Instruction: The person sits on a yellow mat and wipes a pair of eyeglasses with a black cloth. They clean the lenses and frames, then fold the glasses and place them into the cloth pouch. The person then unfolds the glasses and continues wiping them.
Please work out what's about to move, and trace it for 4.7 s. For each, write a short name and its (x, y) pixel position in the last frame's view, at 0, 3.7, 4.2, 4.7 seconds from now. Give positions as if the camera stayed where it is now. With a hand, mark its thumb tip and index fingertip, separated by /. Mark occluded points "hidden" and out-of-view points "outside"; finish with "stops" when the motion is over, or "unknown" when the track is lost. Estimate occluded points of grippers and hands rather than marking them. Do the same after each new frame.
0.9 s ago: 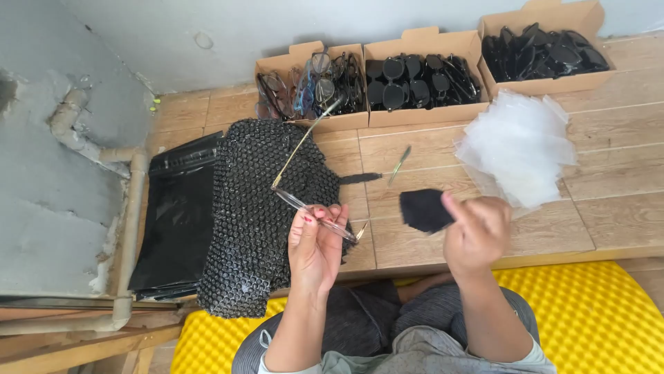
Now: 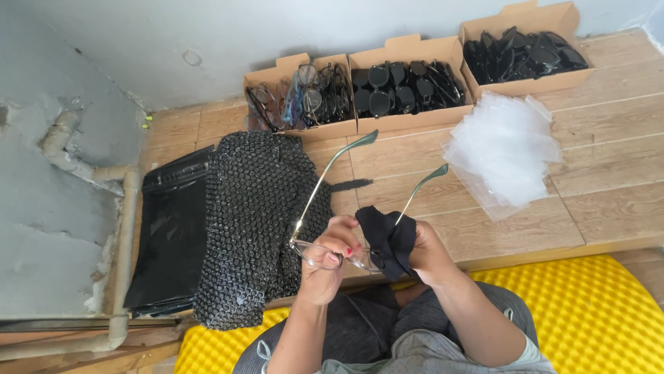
eyeglasses with green and gold temples: (340, 260) (389, 185) (360, 226) (353, 222)
black cleaning cloth: (388, 242) (443, 195) (400, 212) (401, 210)
right hand: (398, 235)/(387, 212) (436, 187)/(432, 185) (398, 210)/(385, 199) (388, 214)/(388, 210)

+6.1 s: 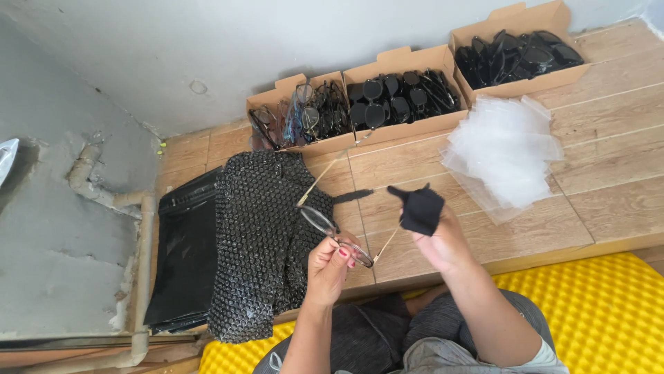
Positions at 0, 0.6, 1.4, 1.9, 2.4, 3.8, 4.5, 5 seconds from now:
eyeglasses with green and gold temples: (338, 236) (330, 186) (354, 192) (367, 193) (343, 224) (364, 233) (374, 229) (377, 220)
black cleaning cloth: (419, 209) (408, 223) (386, 238) (383, 248) (380, 260) (380, 279) (371, 244) (359, 244)
left hand: (345, 248)/(351, 257) (351, 233)/(362, 220) (360, 236)/(365, 245) (375, 248)/(378, 243) (360, 247)/(369, 236) (365, 257)/(371, 264) (385, 262)/(369, 226) (374, 249)/(363, 228)
right hand: (410, 207)/(408, 196) (387, 229)/(388, 217) (387, 242)/(383, 226) (393, 237)/(386, 232) (386, 247)/(382, 248) (375, 272)/(367, 270) (385, 237)/(388, 244) (373, 240)/(372, 242)

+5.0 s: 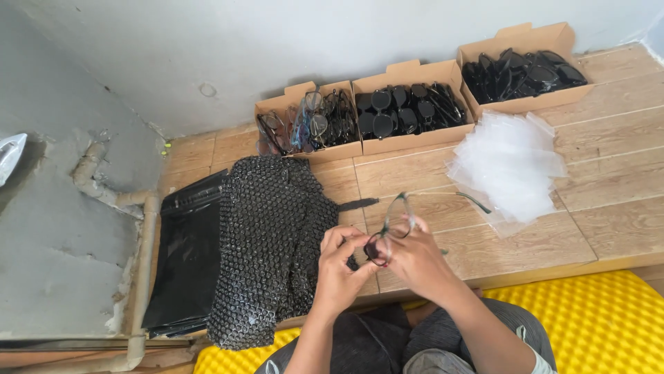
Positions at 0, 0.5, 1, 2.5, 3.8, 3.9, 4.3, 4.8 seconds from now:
eyeglasses with green and gold temples: (386, 232) (370, 224) (359, 231) (373, 249) (376, 261) (376, 262) (379, 269) (371, 258)
black cleaning cloth: (366, 255) (380, 254) (381, 248) (397, 218) (398, 256) (397, 255) (390, 259) (379, 240)
left hand: (383, 261)/(373, 240) (369, 251)/(366, 239) (345, 239)/(350, 237) (388, 316)/(394, 324) (383, 280)/(373, 244) (382, 279)/(372, 244) (384, 284)/(375, 251) (382, 285)/(367, 245)
right hand: (381, 251)/(380, 253) (387, 244)/(389, 249) (387, 238)/(389, 240) (411, 208)/(406, 201) (407, 249)/(399, 246) (407, 248)/(399, 244) (397, 258)/(398, 249) (388, 237)/(384, 235)

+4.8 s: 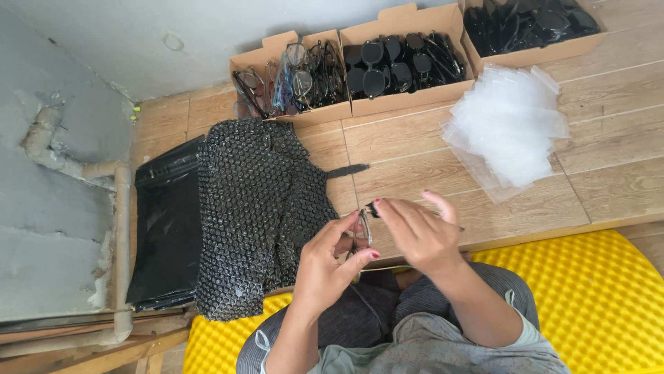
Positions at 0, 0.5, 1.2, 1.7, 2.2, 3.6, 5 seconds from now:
eyeglasses with green and gold temples: (363, 229) (339, 223) (369, 233) (367, 244) (358, 241) (350, 239) (355, 217)
black cleaning cloth: (372, 210) (388, 191) (405, 199) (377, 228) (395, 206) (403, 199) (361, 220)
left hand: (375, 256)/(359, 215) (350, 240)/(328, 203) (377, 251)/(362, 210) (380, 261)/(369, 221) (376, 259)/(361, 218) (368, 252)/(351, 212) (378, 238)/(348, 207)
right hand: (382, 206)/(377, 205) (394, 179)/(393, 183) (426, 200)/(421, 197) (389, 217)/(384, 222) (394, 207)/(391, 212) (402, 194)/(399, 194) (392, 232)/(365, 225)

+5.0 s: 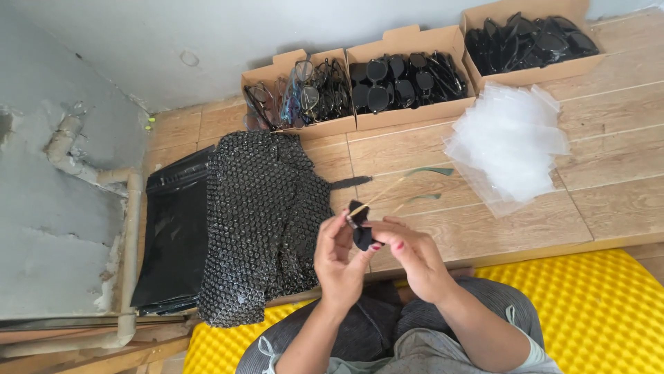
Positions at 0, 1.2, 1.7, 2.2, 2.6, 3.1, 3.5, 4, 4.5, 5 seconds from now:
eyeglasses with green and gold temples: (356, 225) (359, 238) (382, 238) (375, 234) (360, 225) (354, 232) (355, 232) (350, 229) (361, 240) (366, 242)
black cleaning cloth: (362, 229) (370, 240) (384, 236) (371, 233) (370, 216) (355, 219) (355, 219) (355, 218) (368, 223) (430, 253)
left hand: (378, 247)/(349, 215) (370, 259)/(351, 221) (387, 261)/(366, 226) (353, 234)/(383, 215) (339, 227)/(350, 201) (311, 231)/(356, 206) (299, 234)/(342, 204) (350, 235)/(337, 198) (357, 243)/(347, 203) (347, 247)/(350, 199)
right hand: (391, 240)/(366, 233) (383, 247)/(369, 235) (394, 230)/(390, 221) (390, 228)/(383, 224) (373, 238)/(364, 227) (343, 277)/(335, 227) (343, 281)/(340, 225) (379, 264)/(367, 227) (373, 237)/(376, 225) (455, 234)/(454, 230)

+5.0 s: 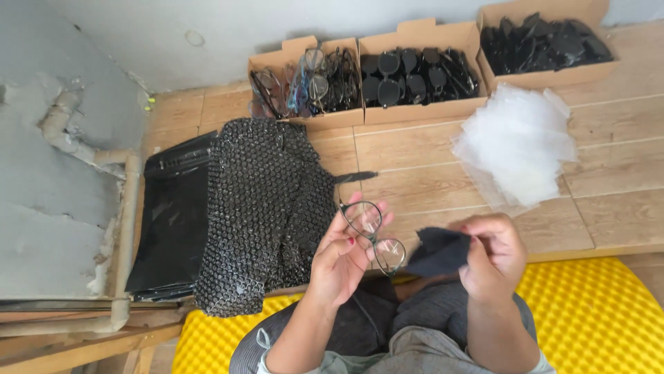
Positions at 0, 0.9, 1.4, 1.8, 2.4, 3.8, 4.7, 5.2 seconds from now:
eyeglasses with green and gold temples: (375, 238) (351, 232) (340, 232) (331, 232) (336, 233) (414, 187) (380, 208) (377, 213)
black cleaning cloth: (438, 252) (348, 235) (342, 231) (352, 233) (359, 228) (407, 212) (384, 231) (376, 234)
left hand: (355, 242)/(360, 194) (288, 224)/(357, 196) (294, 244)/(364, 201) (273, 236)/(296, 198) (274, 239)/(300, 202) (337, 224)/(346, 213) (370, 225)/(368, 237) (365, 223)/(368, 227)
right hand: (464, 235)/(464, 231) (345, 297)/(342, 235) (340, 309)/(338, 244) (335, 304)/(340, 240) (346, 291)/(350, 236) (412, 201)/(421, 212) (388, 219)/(390, 235) (375, 232)/(387, 233)

